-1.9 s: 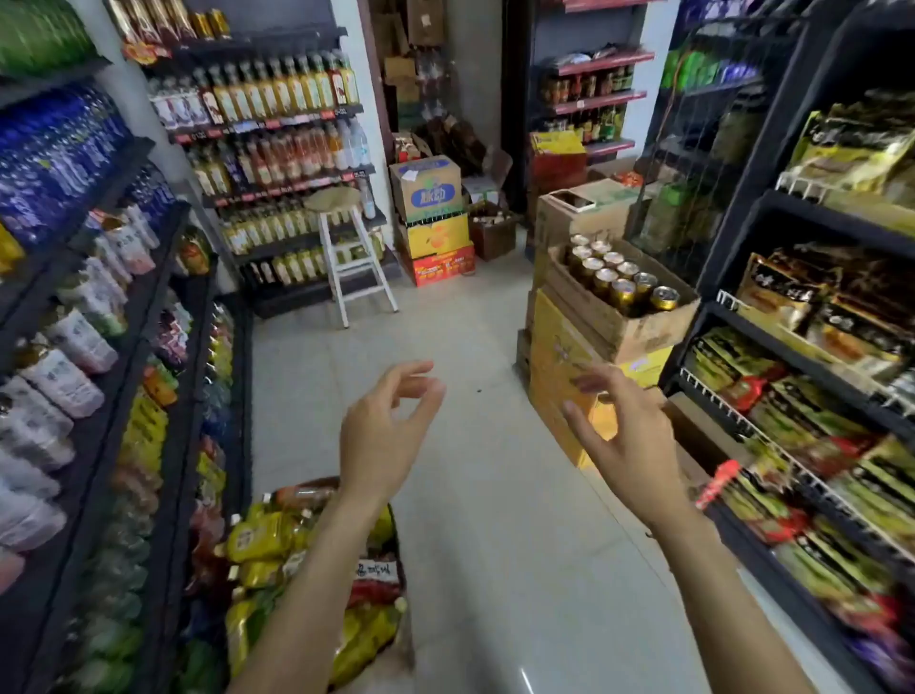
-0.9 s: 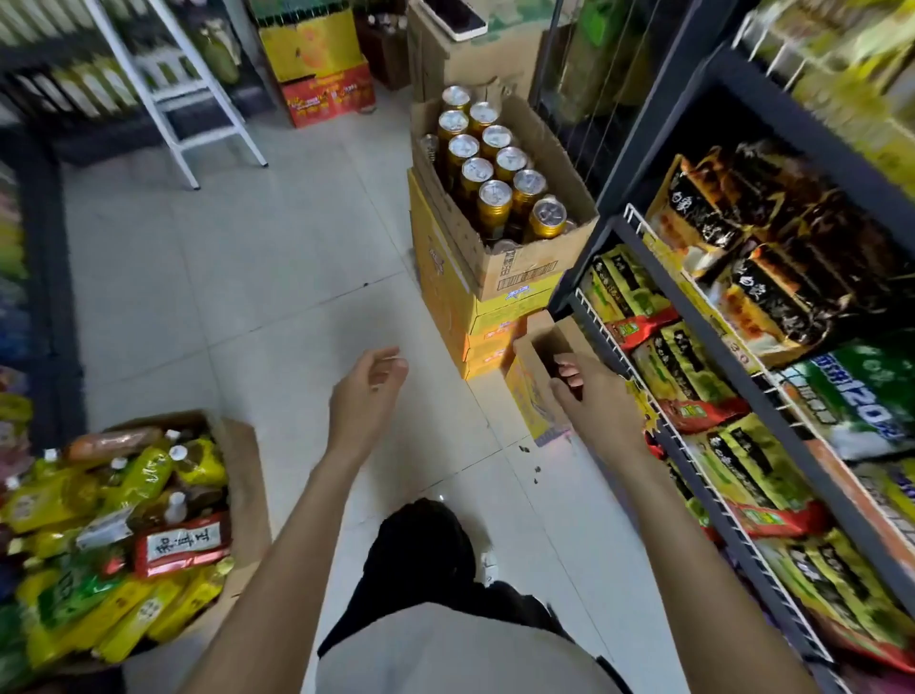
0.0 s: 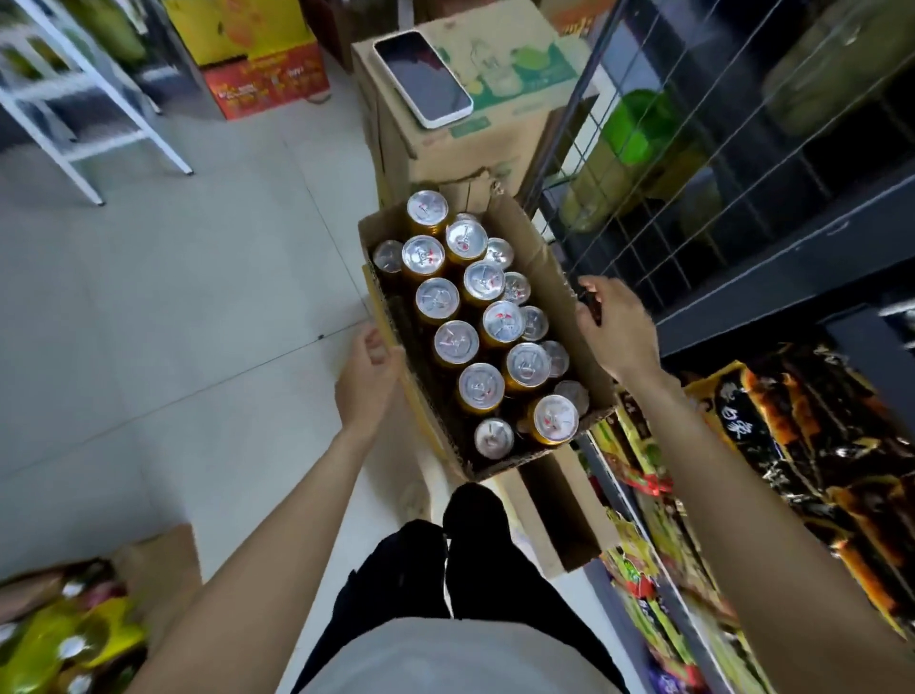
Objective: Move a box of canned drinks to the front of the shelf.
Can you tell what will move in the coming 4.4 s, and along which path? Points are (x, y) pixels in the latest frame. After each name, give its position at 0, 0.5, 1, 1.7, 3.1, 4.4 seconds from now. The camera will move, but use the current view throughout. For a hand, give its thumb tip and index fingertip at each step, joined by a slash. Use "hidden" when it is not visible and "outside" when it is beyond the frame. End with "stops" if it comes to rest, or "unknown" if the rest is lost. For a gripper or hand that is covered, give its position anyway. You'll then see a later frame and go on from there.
open cardboard box of cans: (483, 329) (483, 328) (485, 328) (406, 347) outside outside
gold Red Bull can: (427, 212) (427, 212) (428, 214) (337, 206) outside outside
gold Red Bull can: (466, 242) (466, 242) (463, 243) (377, 241) outside outside
gold Red Bull can: (483, 282) (483, 282) (480, 285) (385, 293) outside outside
gold Red Bull can: (502, 323) (502, 323) (502, 326) (403, 341) outside outside
gold Red Bull can: (528, 366) (528, 366) (526, 370) (432, 393) outside outside
gold Red Bull can: (552, 419) (552, 419) (552, 417) (455, 452) outside outside
gold Red Bull can: (456, 343) (456, 343) (456, 345) (347, 360) outside outside
gold Red Bull can: (480, 388) (480, 388) (482, 391) (373, 414) outside outside
gold Red Bull can: (423, 258) (423, 258) (420, 259) (323, 256) outside outside
gold Red Bull can: (437, 301) (437, 301) (437, 301) (331, 309) outside outside
left hand: (399, 342)/(381, 324) (419, 336)/(383, 304) (402, 349)/(375, 299) (294, 359)/(267, 296) outside outside
right hand: (581, 305)/(584, 281) (539, 286)/(553, 238) (545, 285)/(552, 233) (475, 294)/(479, 234) outside outside

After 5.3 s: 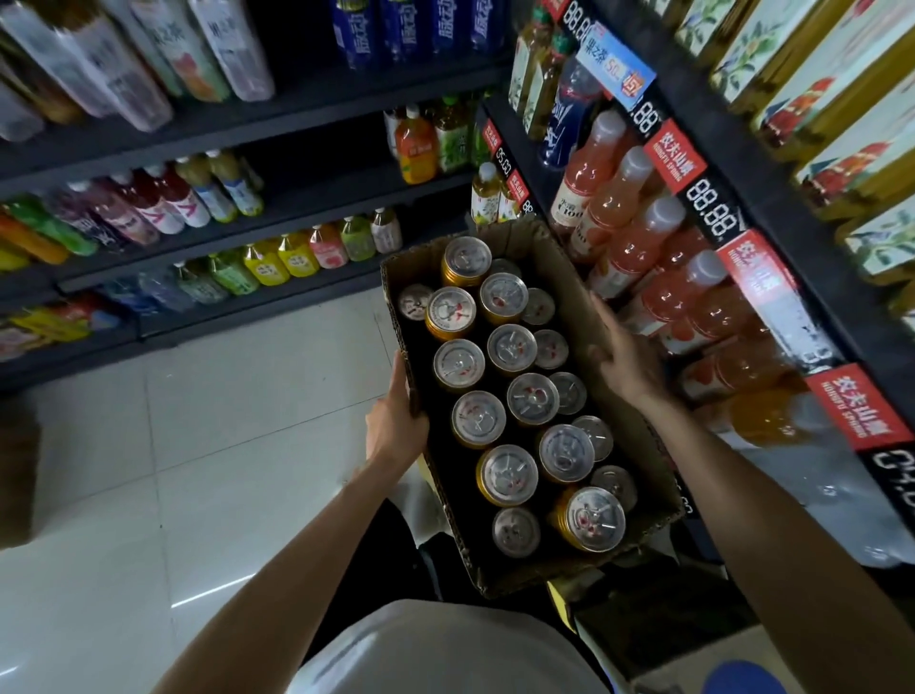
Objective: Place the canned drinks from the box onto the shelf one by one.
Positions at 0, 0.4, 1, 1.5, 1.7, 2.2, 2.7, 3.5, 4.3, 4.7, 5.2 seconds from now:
open cardboard box of cans: (526, 405) (508, 399) (489, 391) stops
gold Red Bull can: (466, 260) (445, 256) (436, 251) (443, 261) (440, 251) (455, 160) (637, 32) hidden hidden hidden hidden
gold Red Bull can: (503, 296) (483, 294) (475, 285) (481, 290) (488, 276) (537, 258) (750, 164) hidden hidden hidden hidden
gold Red Bull can: (566, 454) (547, 446) stops
gold Red Bull can: (508, 475) (490, 469) stops
gold Red Bull can: (450, 312) (434, 311) (427, 306) stops
left hand: (418, 408)/(400, 345) (408, 410)/(386, 348) (386, 280)/(401, 239) (427, 286)/(466, 238) (427, 281)/(462, 236) (458, 126)/(499, 127) outside unknown
right hand: (595, 346)/(596, 288) (572, 346)/(576, 285) (521, 310)/(531, 263) (463, 321)/(496, 272) (463, 300)/(512, 257) (559, 221)/(594, 231) (842, 118)/(905, 72) unknown

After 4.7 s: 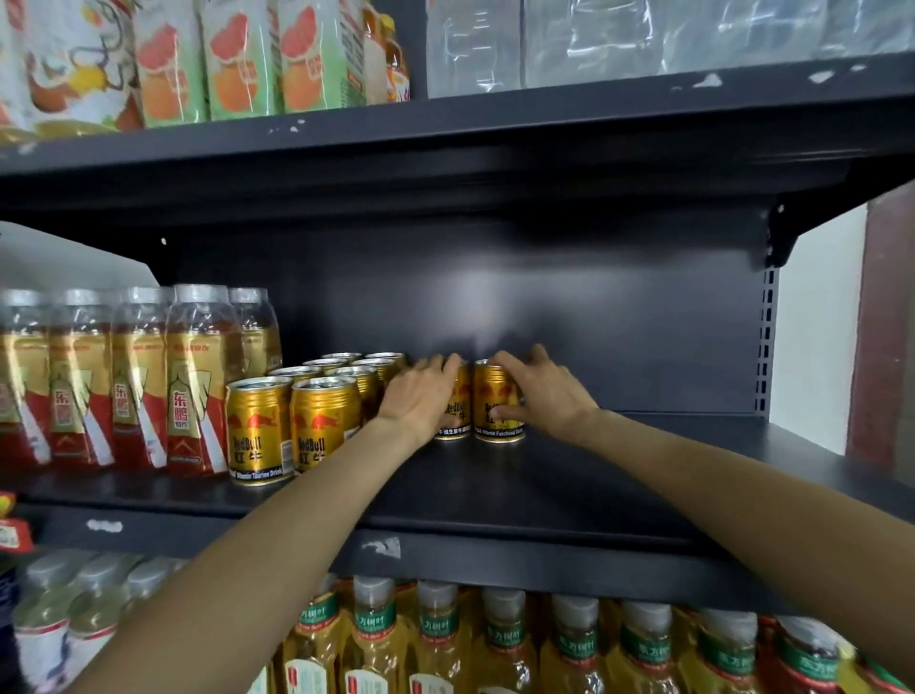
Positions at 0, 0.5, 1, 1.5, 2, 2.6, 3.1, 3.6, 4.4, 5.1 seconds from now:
gold Red Bull can: (450, 399) (446, 389) (432, 388) (425, 382) stops
gold Red Bull can: (499, 401) (485, 389) (471, 387) (470, 379) stops
gold Red Bull can: outside outside outside outside outside outside outside outside (542, 407) (537, 401)
gold Red Bull can: outside outside outside outside outside outside outside (705, 693) (609, 405) (595, 406)
left hand: (457, 416)/(455, 353) (444, 384)/(456, 340) (434, 399)/(436, 345) (475, 473)/(485, 471) outside outside outside (578, 629)/(500, 555) (579, 371)/(524, 355) (539, 426)/(558, 347)
right hand: (492, 410)/(492, 361) (478, 397)/(477, 354) (471, 406)/(470, 349) (584, 475)/(572, 455) outside outside outside (727, 647)/(662, 546) (593, 384)/(614, 358) (590, 425)/(575, 358)

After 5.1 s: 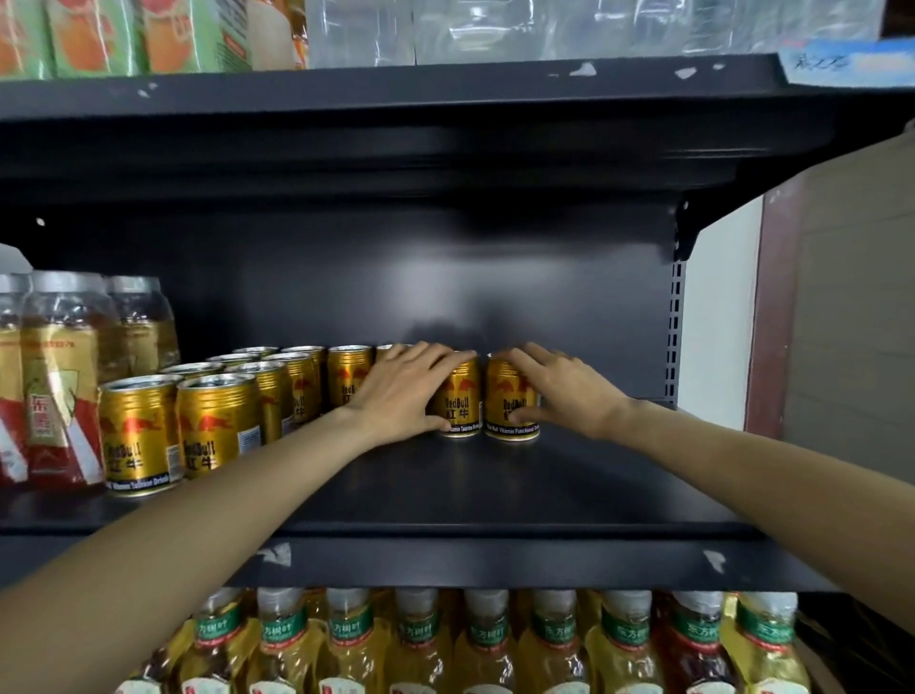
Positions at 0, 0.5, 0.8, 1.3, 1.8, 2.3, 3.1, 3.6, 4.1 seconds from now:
gold Red Bull can: (512, 396) (495, 382) (496, 380) (494, 381) (489, 372) stops
gold Red Bull can: outside outside outside outside outside outside outside outside (571, 441)
gold Red Bull can: hidden hidden hidden hidden hidden outside outside outside (681, 441)
left hand: (458, 418)/(476, 338) (448, 398)/(464, 329) (445, 399)/(461, 332) (464, 363)/(471, 337) outside outside outside outside (616, 381)/(549, 364)
right hand: (507, 416)/(493, 349) (494, 396)/(479, 340) (490, 394)/(479, 341) (491, 387)/(486, 339) outside outside outside outside (659, 391)/(675, 365)

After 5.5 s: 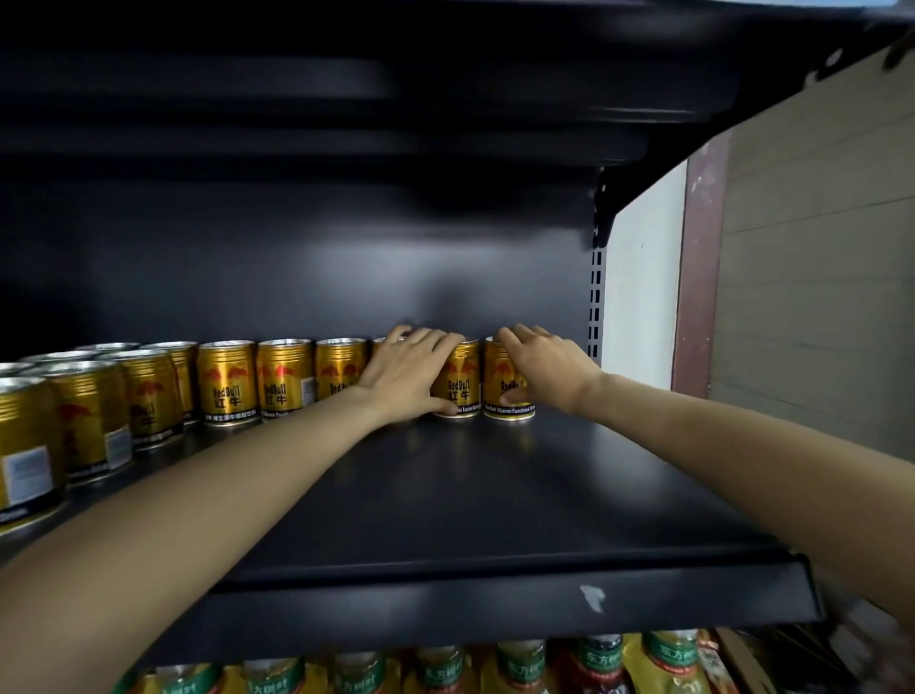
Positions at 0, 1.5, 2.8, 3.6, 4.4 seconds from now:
gold Red Bull can: hidden hidden hidden outside (466, 418)
left hand: (464, 403)/(464, 328) outside unknown
right hand: (501, 395)/(495, 333) outside outside (647, 669)/(638, 558) (450, 401)/(480, 354)

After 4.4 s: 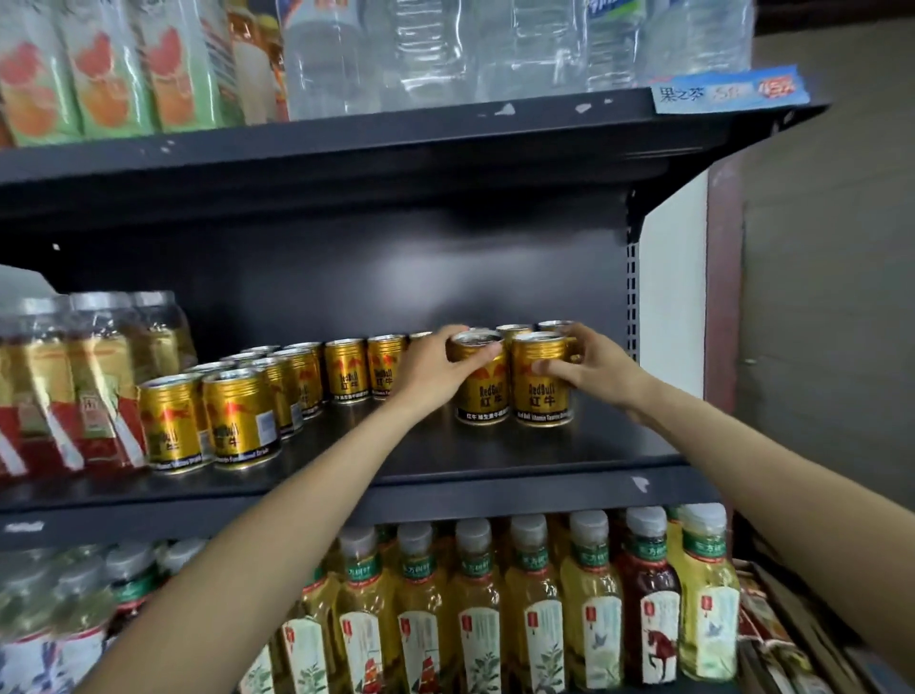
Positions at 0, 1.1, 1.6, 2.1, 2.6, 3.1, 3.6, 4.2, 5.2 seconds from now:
gold Red Bull can: (480, 376) (369, 376) (343, 377) (338, 375) (338, 376) (322, 392) stops
gold Red Bull can: (542, 378) (415, 375) (388, 377) (386, 375) (382, 376) (374, 387) stops
gold Red Bull can: outside outside outside outside outside outside outside outside (343, 664)
gold Red Bull can: outside outside outside outside outside outside outside outside (500, 635)
left hand: (496, 343)/(468, 324) (377, 391)/(372, 337) (339, 391)/(345, 340) (333, 391)/(344, 331) (344, 397)/(342, 328) (338, 442)/(346, 421) outside outside (350, 585)/(342, 549)
right hand: (529, 367)/(545, 334) (402, 383)/(412, 333) (388, 387)/(386, 333) (384, 379)/(397, 330) (375, 381)/(397, 324) (437, 421)/(438, 397) outside outside (492, 604)/(493, 522)

